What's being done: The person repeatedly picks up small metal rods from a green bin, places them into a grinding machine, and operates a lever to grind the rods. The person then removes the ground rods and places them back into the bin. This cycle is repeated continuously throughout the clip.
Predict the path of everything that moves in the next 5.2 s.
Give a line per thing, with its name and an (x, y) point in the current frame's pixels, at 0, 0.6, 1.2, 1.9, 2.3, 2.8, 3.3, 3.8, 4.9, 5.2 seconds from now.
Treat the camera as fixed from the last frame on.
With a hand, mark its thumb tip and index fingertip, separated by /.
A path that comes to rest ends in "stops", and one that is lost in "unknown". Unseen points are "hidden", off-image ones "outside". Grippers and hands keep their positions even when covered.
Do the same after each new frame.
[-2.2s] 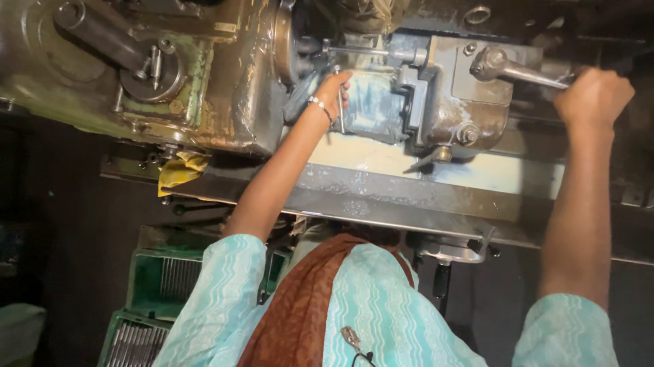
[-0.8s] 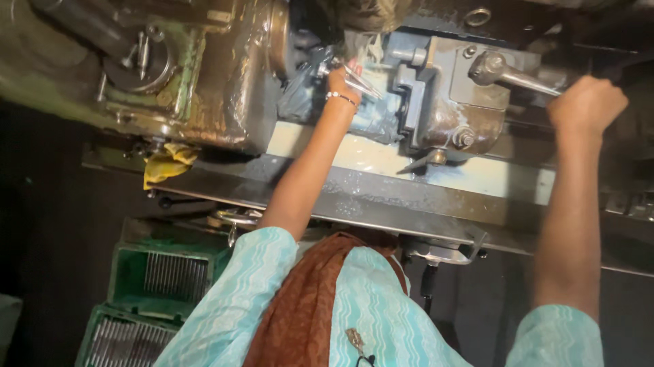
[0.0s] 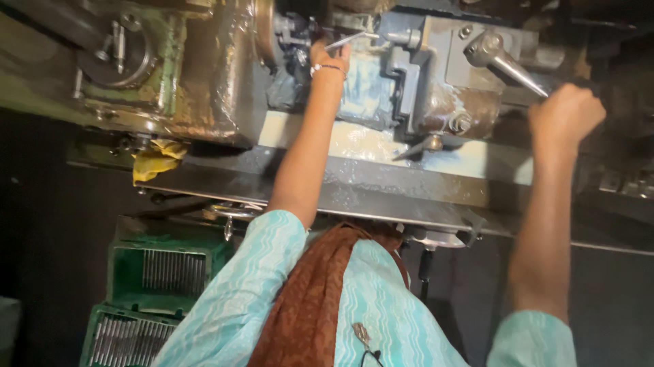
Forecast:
steel lever with black knob: (517, 72) (513, 85) (464, 291) (464, 291) (464, 291) (464, 291) hidden hidden hidden hidden
small metal rod: (354, 35) (352, 44) (320, 125) (320, 125) hidden hidden hidden hidden hidden hidden
small metal rod: (342, 42) (338, 52) (310, 137) (245, 220) (249, 299) (287, 311) (317, 308) (293, 304) (239, 246) hidden
round metal collar: (314, 30) (312, 42) (282, 136) (282, 136) hidden hidden hidden hidden hidden hidden
round metal collar: (306, 58) (302, 68) (280, 137) (252, 206) (253, 291) (290, 304) (317, 304) (346, 306) hidden hidden
thin metal key wrench: hidden hidden hidden hidden hidden (327, 277) (348, 276) hidden hidden hidden
left hand: (323, 36)/(330, 30) (319, 47)/(327, 41) (304, 116)/(301, 120) (273, 205)/(253, 191) (280, 269)/(274, 271) (317, 280)/(299, 289) (343, 285)/(327, 293) (350, 300)/(336, 305) (252, 230)/(247, 223) unknown
right hand: (543, 112)/(556, 112) (544, 110)/(551, 106) (585, 278)/(576, 281) (424, 251)/(425, 248) (330, 257)/(329, 269) (331, 271)/(329, 286) (350, 275)/(350, 288) (360, 280)/(360, 290) (418, 243)/(423, 238) (433, 259)/(438, 254)

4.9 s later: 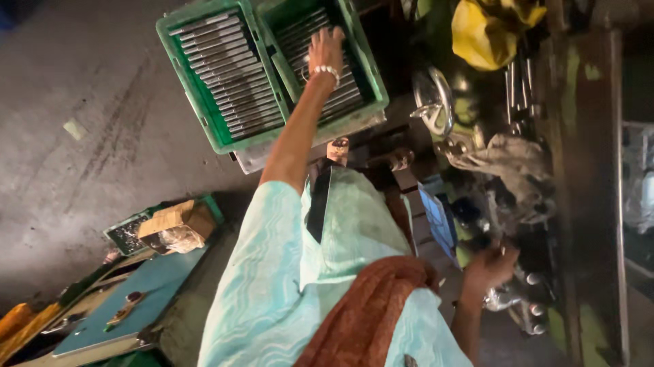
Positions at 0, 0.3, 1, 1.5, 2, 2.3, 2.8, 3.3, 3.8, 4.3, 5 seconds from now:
small metal rod: hidden hidden (256, 79) (341, 113) (465, 183) (439, 203) (505, 216) (525, 262) (492, 271) (490, 227) (525, 241)
round metal collar: hidden hidden hidden hidden (501, 191) (487, 192) (510, 215) (528, 261) (502, 263) (529, 210) (550, 226)
thin metal key wrench: hidden hidden hidden hidden (512, 214) (497, 214) (518, 238) (529, 269) (543, 262) (559, 254) (562, 263)
right hand: (495, 240)/(501, 239) (482, 254)/(488, 253) (469, 237)/(470, 234) (453, 204)/(454, 200) (505, 204)/(506, 202) (493, 217)/(501, 213) (520, 246)/(525, 244) (541, 280)/(528, 274) (492, 248)/(485, 257) (554, 259)/(577, 269) (557, 263)/(578, 270)

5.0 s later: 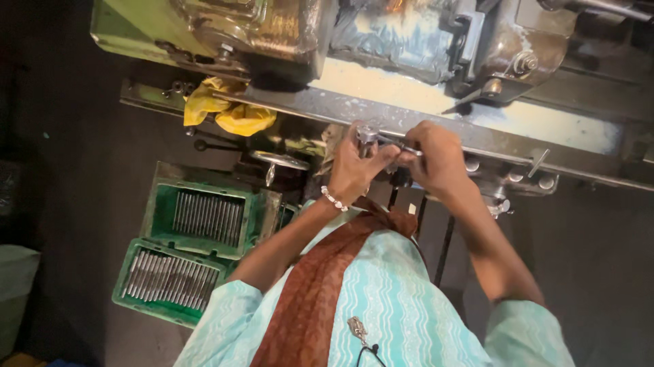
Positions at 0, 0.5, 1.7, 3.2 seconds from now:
steel lever with black knob: (608, 8) (608, 8) (608, 8) (558, 36)
small metal rod: (365, 156) (357, 129) (368, 152) (345, 54)
round metal collar: (366, 134) (359, 114) (377, 109) hidden
thin metal key wrench: (403, 146) (391, 129) (441, 125) hidden
left hand: (396, 147)/(378, 137) (382, 124)/(373, 139) (384, 112)/(374, 133) (348, 19)/(345, 27)
right hand: (403, 149)/(414, 140) (396, 127)/(411, 146) (445, 120)/(441, 130) (583, 60)/(586, 51)

